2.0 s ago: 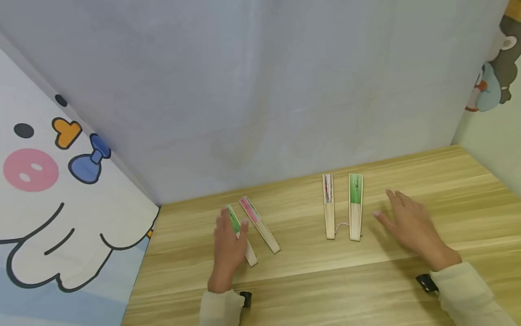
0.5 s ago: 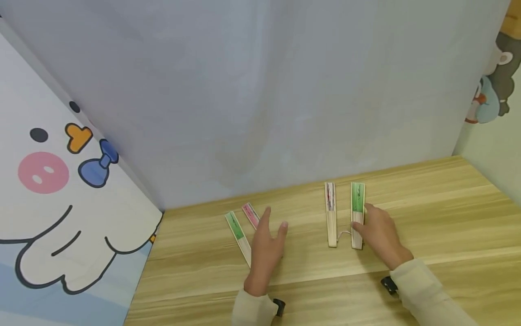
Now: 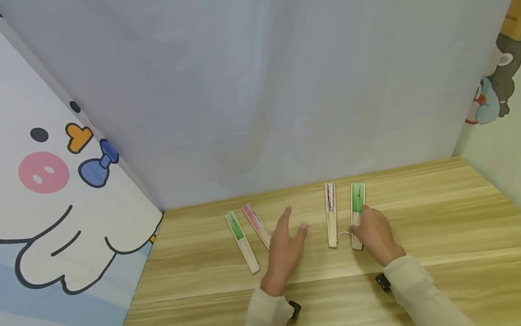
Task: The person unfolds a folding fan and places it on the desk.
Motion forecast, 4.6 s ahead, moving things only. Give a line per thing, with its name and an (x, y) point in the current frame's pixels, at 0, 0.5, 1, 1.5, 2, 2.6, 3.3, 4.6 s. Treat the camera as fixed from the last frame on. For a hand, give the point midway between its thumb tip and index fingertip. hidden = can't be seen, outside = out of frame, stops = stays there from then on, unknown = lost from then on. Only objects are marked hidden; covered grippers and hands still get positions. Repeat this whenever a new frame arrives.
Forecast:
green folding fan: (357, 216) (359, 216) (359, 218) (357, 219) (358, 219) (363, 222) (346, 222) (337, 228)
left hand: (291, 212) (306, 212) (319, 215) (325, 217) (327, 218) (330, 219) (330, 223) (327, 223)
right hand: (346, 221) (348, 223) (350, 221) (351, 227) (353, 227) (354, 228) (339, 227) (333, 221)

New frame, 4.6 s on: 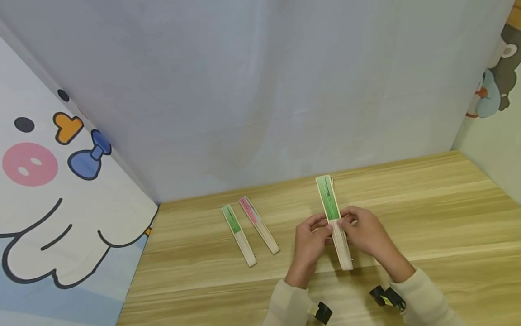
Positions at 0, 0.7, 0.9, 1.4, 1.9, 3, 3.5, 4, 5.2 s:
green folding fan: (335, 222) (332, 219) (332, 218) (329, 213) (327, 210) (324, 203) (325, 199) (325, 197) (329, 190)
left hand: (325, 217) (319, 216) (318, 215) (313, 214) (310, 212) (299, 213) (295, 213) stops
right hand: (330, 215) (330, 215) (330, 214) (331, 212) (332, 210) (340, 204) (343, 203) (345, 202) (356, 200)

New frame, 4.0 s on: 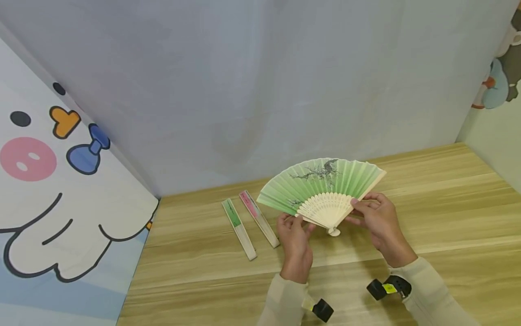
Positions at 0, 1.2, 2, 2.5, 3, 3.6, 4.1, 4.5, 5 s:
green folding fan: (326, 191) (330, 184) (340, 182) (349, 183) (365, 184) (384, 183) (400, 185) (411, 185) (413, 187)
left hand: (292, 209) (292, 207) (300, 207) (311, 206) (325, 206) (337, 208) (346, 209) (353, 207) (356, 207)
right hand: (346, 197) (357, 194) (369, 193) (380, 193) (393, 194) (412, 194) (426, 195) (434, 194) (437, 193)

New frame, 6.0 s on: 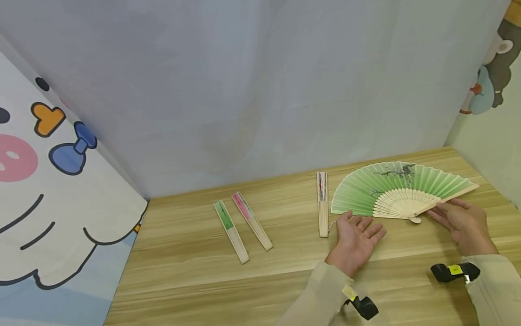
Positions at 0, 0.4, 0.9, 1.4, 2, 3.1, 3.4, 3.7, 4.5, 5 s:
left hand: (349, 211) (348, 209) (339, 205) (326, 201) (306, 199) (284, 203) stops
right hand: (426, 199) (435, 200) (410, 190) (382, 192) (361, 195) (327, 204) (321, 206) (315, 208) (315, 211) (316, 219)

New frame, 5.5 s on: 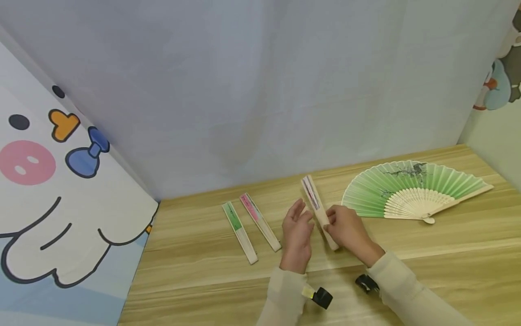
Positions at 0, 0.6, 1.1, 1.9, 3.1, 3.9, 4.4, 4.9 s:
white folding fan with red blossoms: (320, 213) (316, 211) (321, 212) (323, 212) (322, 202) (319, 199) (319, 196) (319, 193)
left hand: (300, 202) (306, 204) (311, 205) (313, 205) (307, 202) (299, 202) (294, 202) (291, 203)
right hand: (318, 218) (315, 218) (317, 208) (319, 208) (326, 204) (329, 201) (332, 199) (335, 198)

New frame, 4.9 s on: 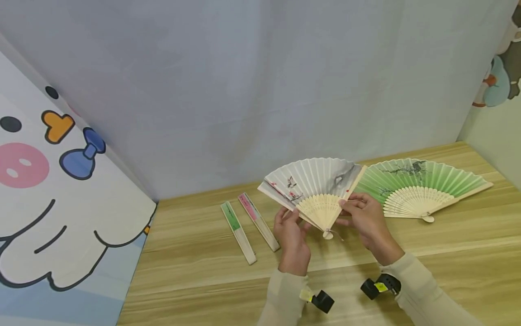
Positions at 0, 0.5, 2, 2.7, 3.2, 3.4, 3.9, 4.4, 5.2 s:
white folding fan with red blossoms: (317, 193) (318, 190) (321, 182) (325, 182) (323, 190) (322, 193) (319, 195) stops
left hand: (289, 202) (286, 204) (283, 205) (285, 208) (284, 210) (285, 210) (285, 212) stops
right hand: (334, 198) (338, 195) (349, 193) (352, 195) (344, 195) (341, 195) stops

